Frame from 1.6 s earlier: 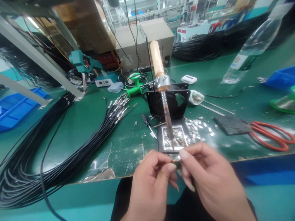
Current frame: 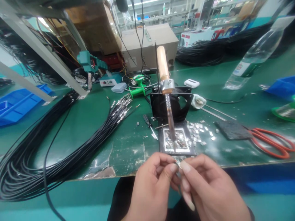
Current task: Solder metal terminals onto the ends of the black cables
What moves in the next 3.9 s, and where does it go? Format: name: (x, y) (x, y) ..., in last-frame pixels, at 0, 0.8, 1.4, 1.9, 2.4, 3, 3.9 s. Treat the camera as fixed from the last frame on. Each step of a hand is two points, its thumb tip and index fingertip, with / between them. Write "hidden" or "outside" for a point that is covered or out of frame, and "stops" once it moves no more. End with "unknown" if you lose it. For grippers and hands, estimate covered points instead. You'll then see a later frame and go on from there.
black cable with metal terminal: (178, 165) (175, 156) stops
left hand: (177, 161)/(179, 167) (174, 152)/(176, 158) (175, 152)/(176, 158) (175, 152)/(177, 159) (174, 153)/(176, 159) (174, 152)/(175, 157) (176, 154)/(177, 159)
right hand: (181, 163)/(183, 176) (177, 157)/(181, 168) (179, 157)/(183, 169) (178, 158)/(182, 170) (178, 158)/(182, 169) (179, 157)/(182, 168) (180, 161)/(183, 172)

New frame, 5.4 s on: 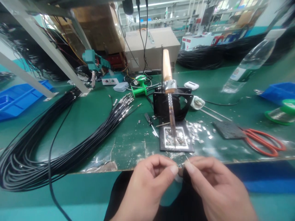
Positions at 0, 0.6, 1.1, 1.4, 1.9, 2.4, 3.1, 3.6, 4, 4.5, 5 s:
black cable with metal terminal: (179, 168) (178, 160) (177, 156) (176, 153) (175, 151) (175, 150) (176, 150) (177, 153) (177, 153) (176, 151) (176, 151)
short piece of solder wire: (187, 159) (184, 161) (181, 156) hidden hidden hidden hidden hidden hidden hidden hidden
left hand: (180, 167)/(179, 173) (177, 157)/(171, 167) (177, 153)/(171, 161) (176, 150)/(171, 159) (176, 149)/(170, 157) stops
right hand: (186, 166)/(189, 170) (187, 167)/(188, 171) (184, 160)/(187, 167) (184, 158)/(184, 164) (182, 155)/(183, 161) (182, 154)/(183, 160) (182, 153)/(183, 160) (192, 156)/(192, 158) (186, 158)/(186, 163) (184, 157)/(184, 161) (184, 156)/(183, 160)

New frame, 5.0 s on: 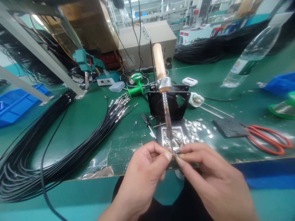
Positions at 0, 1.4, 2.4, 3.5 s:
right hand: (181, 160)/(181, 164) (177, 149)/(179, 156) stops

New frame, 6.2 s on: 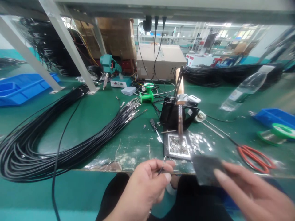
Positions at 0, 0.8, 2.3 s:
black cable with metal terminal: (162, 168) (170, 181) (178, 190)
dark gray square pad: hidden (185, 168) (215, 160)
left hand: (175, 174)/(170, 171) (179, 185)/(178, 178) (180, 193)/(173, 188)

